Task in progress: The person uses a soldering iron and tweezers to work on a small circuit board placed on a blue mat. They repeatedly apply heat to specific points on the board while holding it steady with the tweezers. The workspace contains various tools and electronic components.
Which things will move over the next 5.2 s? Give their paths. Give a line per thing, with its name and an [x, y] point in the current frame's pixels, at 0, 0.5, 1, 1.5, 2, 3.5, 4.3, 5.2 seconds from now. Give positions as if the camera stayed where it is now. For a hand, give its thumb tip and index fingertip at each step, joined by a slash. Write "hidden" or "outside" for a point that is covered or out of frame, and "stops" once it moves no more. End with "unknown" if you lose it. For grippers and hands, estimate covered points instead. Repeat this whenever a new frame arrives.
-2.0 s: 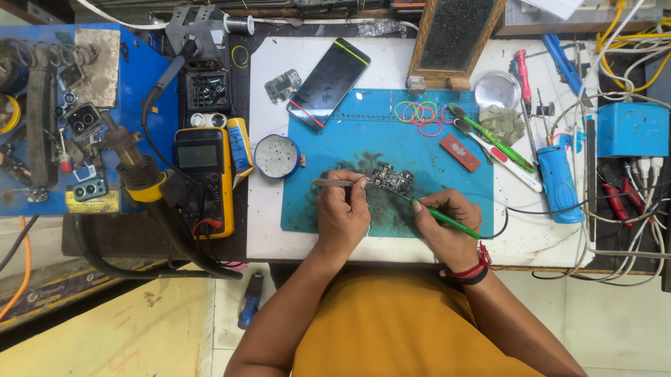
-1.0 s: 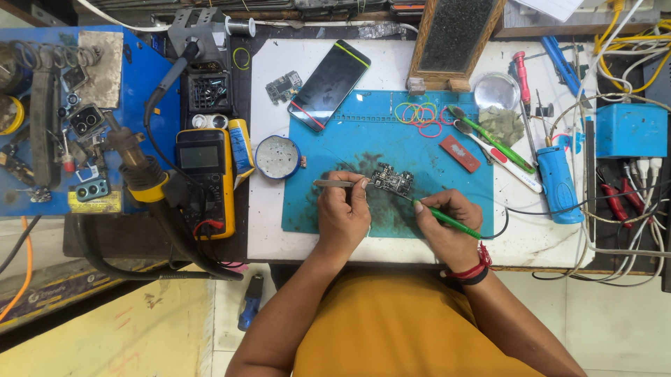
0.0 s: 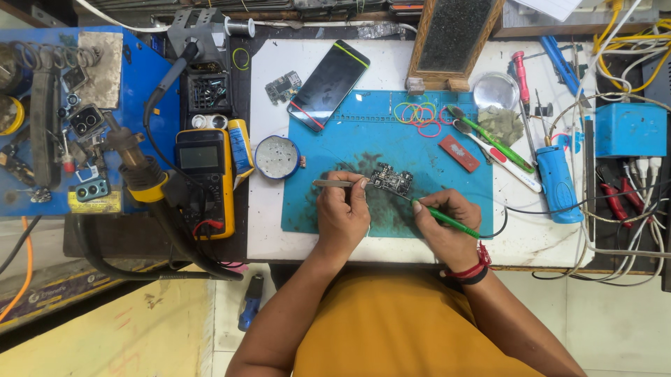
green soldering iron: [445, 218] [443, 217] [444, 218] [442, 217] [440, 218] [437, 217] [429, 216] [415, 209]
right hand: [417, 205]/[422, 204] [416, 204]/[421, 202] [416, 204]/[421, 202] [415, 204]/[420, 203] [413, 206]/[418, 203] [411, 206]/[415, 202] [405, 209]/[409, 201] [404, 199]/[401, 181]

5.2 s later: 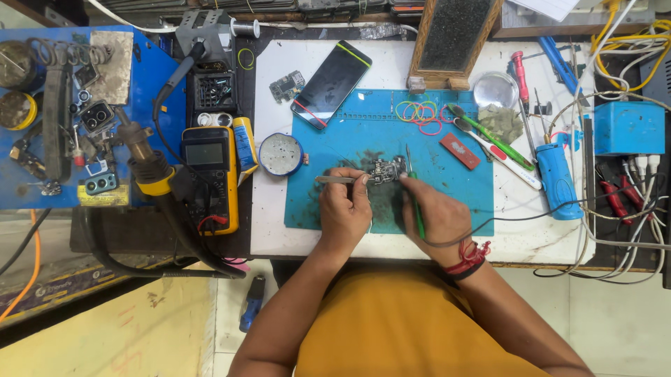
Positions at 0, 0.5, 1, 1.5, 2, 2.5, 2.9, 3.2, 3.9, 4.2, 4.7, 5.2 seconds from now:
green soldering iron: [416, 205] [433, 207] [435, 214] stops
right hand: [405, 195]/[403, 178] [421, 197]/[416, 178] [412, 202]/[418, 198] stops

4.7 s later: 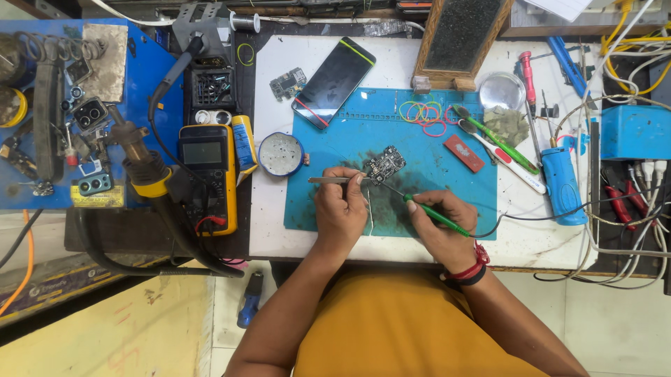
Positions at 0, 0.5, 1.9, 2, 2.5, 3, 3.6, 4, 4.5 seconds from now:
green soldering iron: [436, 216] [435, 215] [434, 214] [433, 214] [433, 213] [438, 210] [411, 192] [415, 184] [447, 221]
metal tweezers: [339, 180] [340, 181] [341, 181] [341, 181] [340, 181] [333, 187] [312, 192] [335, 178] [342, 175]
left hand: [359, 175]/[353, 175] [361, 176]/[355, 178] [360, 177]/[355, 177] [361, 176]/[355, 176] [361, 177]/[355, 177] [355, 182]/[349, 179] [329, 187]/[325, 182] [355, 172]/[351, 169] [361, 171]/[355, 170]
right hand: [411, 205]/[417, 199] [412, 205]/[417, 199] [410, 203]/[416, 196] [412, 204]/[416, 196] [411, 203]/[415, 195] [417, 201]/[416, 187] [372, 200]/[404, 156] [382, 198]/[405, 160] [430, 209]/[428, 194]

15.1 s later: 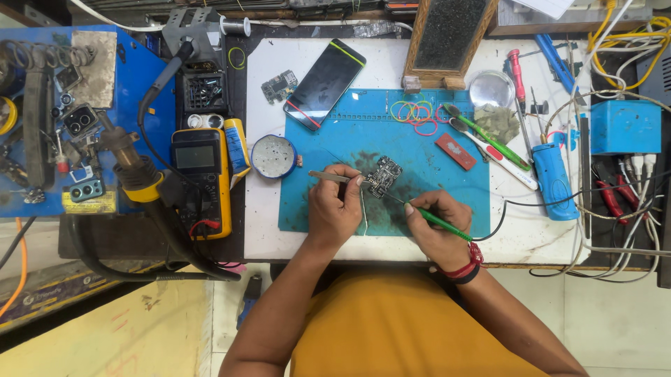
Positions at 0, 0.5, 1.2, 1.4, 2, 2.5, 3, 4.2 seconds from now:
green soldering iron: [436, 220] [436, 221] [411, 203] [403, 197] [435, 215] [416, 207] [433, 219] [432, 216]
small black circuit board: [383, 176] [383, 176] [383, 180] [373, 176] stops
right hand: [410, 205]/[415, 204] [409, 208]/[415, 206] [378, 208]/[404, 167] [384, 200]/[385, 166] [420, 211]/[420, 190] [401, 205]/[413, 176] [409, 207]/[416, 201] [408, 203]/[414, 198]

